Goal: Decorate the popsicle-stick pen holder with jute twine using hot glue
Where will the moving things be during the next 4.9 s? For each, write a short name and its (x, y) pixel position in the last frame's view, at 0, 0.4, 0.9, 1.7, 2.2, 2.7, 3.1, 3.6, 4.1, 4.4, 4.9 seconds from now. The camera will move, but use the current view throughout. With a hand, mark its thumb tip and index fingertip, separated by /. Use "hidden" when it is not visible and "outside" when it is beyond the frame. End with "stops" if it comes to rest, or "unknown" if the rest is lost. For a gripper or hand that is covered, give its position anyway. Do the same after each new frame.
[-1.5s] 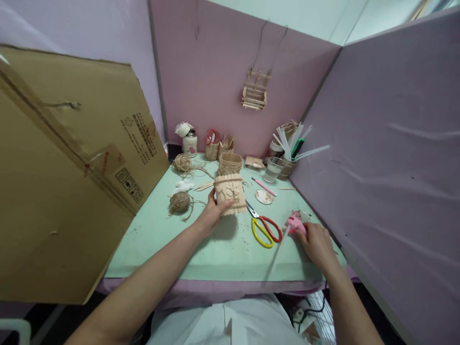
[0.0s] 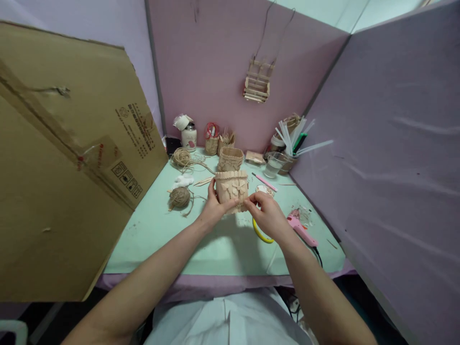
popsicle-stick pen holder: (232, 191) (233, 191) (232, 191) (232, 191) (232, 191) (233, 192) (234, 192) (236, 195) (240, 199) stops
left hand: (240, 199)/(214, 178) (241, 198)/(216, 178) (239, 198)/(215, 179) (239, 197)/(217, 179) (239, 198)/(217, 179) (240, 198)/(216, 178) (240, 199)/(217, 178) (239, 199)/(227, 186) (238, 197)/(231, 191) (230, 203)/(224, 194) (236, 220)/(242, 208)
right hand: (246, 201)/(247, 208) (246, 201)/(249, 209) (244, 201)/(244, 207) (244, 202)/(240, 203) (247, 200)/(244, 203) (246, 201)/(246, 205) (246, 201)/(248, 205) (245, 201)/(254, 187) (245, 205)/(249, 193) (246, 208)/(248, 196) (245, 207)/(247, 196)

